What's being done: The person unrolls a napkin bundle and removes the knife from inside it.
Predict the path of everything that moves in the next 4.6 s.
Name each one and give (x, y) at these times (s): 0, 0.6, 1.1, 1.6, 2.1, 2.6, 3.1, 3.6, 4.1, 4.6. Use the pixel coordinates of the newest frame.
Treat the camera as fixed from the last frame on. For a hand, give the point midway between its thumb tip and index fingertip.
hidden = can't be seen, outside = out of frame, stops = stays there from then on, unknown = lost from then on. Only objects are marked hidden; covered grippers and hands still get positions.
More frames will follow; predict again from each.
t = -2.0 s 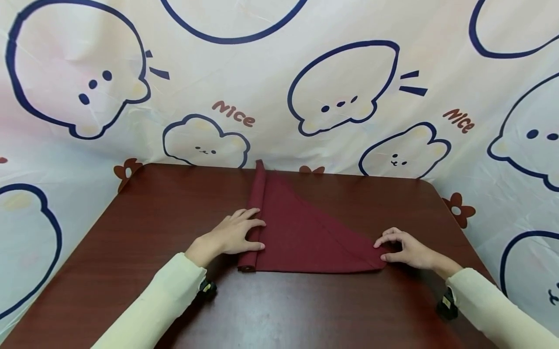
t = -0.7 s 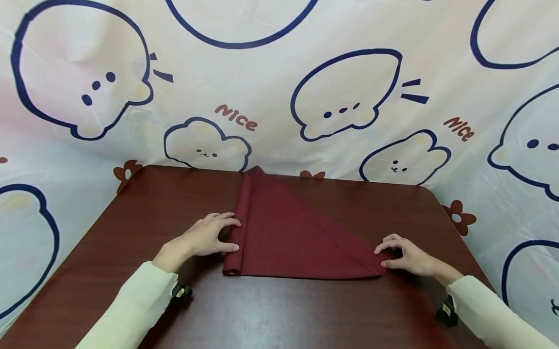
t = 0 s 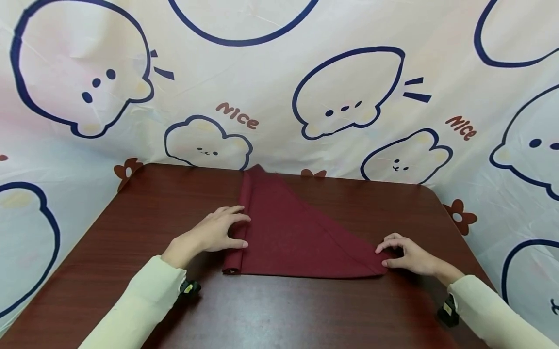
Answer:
left hand: (243, 233) (240, 240) (231, 238) (218, 240) (217, 240) (218, 238) (219, 238) (230, 237) (227, 240) (223, 240)

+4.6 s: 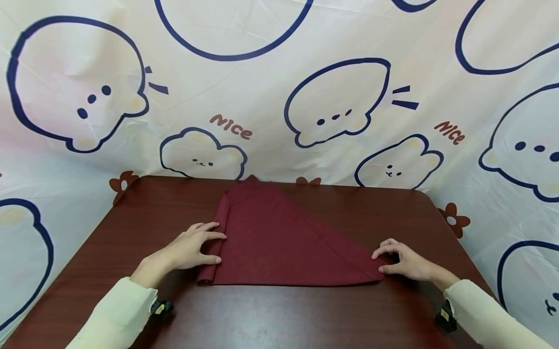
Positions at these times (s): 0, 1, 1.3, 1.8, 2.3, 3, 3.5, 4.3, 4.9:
left hand: (219, 249) (209, 248) (206, 248) (198, 247) (193, 249) (207, 254) (203, 256) stops

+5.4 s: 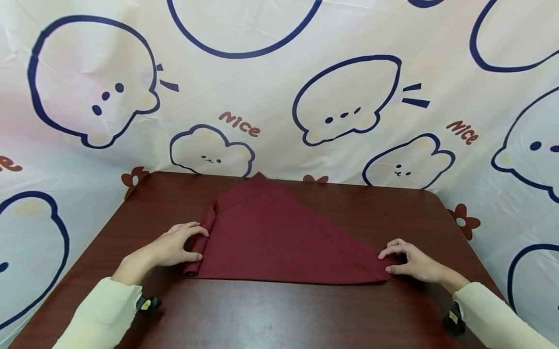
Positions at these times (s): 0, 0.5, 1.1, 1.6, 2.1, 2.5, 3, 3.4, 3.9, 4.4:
bronze table knife: (217, 207) (216, 208) hidden hidden (203, 211) stops
left hand: (200, 248) (202, 249) (197, 246) (190, 244) (187, 245) (186, 246) (186, 246) (186, 244) (191, 241) (196, 251)

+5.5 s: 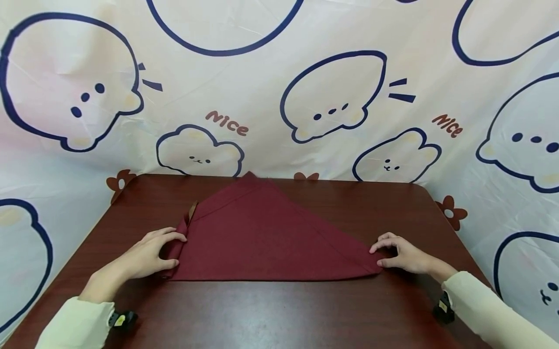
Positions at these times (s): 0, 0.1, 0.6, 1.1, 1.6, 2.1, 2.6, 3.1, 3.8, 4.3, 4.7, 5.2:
bronze table knife: (190, 213) (190, 213) (183, 215) (179, 219) (179, 220) (178, 221) (177, 222) (173, 224) (170, 224) stops
left hand: (177, 253) (176, 253) (167, 250) (163, 250) (168, 246) (172, 252) (165, 252) (160, 250) (154, 249) (154, 249) (161, 252) (159, 255)

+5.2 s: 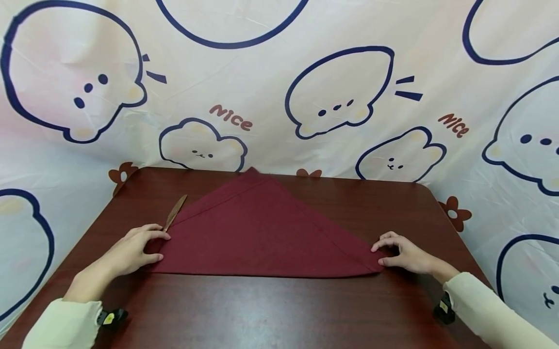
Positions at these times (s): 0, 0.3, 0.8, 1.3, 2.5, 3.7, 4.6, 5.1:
dark red cloth napkin: (259, 234) (259, 234) (259, 234) (258, 233) (257, 233) (271, 235) stops
bronze table knife: (170, 219) (170, 219) (165, 219) (159, 221) (148, 222) (166, 224) (161, 225) (154, 230)
left hand: (161, 249) (158, 248) (153, 245) (148, 245) (137, 244) (158, 246) (152, 248) (144, 248)
right hand: (370, 257) (369, 257) (370, 256) (370, 256) (369, 257) (387, 259) stops

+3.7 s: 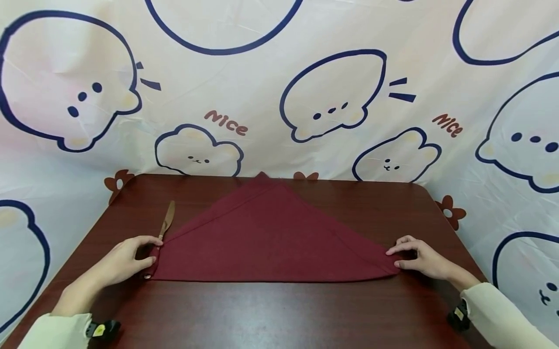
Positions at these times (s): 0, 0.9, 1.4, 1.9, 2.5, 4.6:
bronze table knife: (163, 231) (158, 232) (151, 236) (148, 238) (139, 236) hidden
left hand: (155, 252) (149, 255) (141, 255) (141, 257) (134, 254) unknown

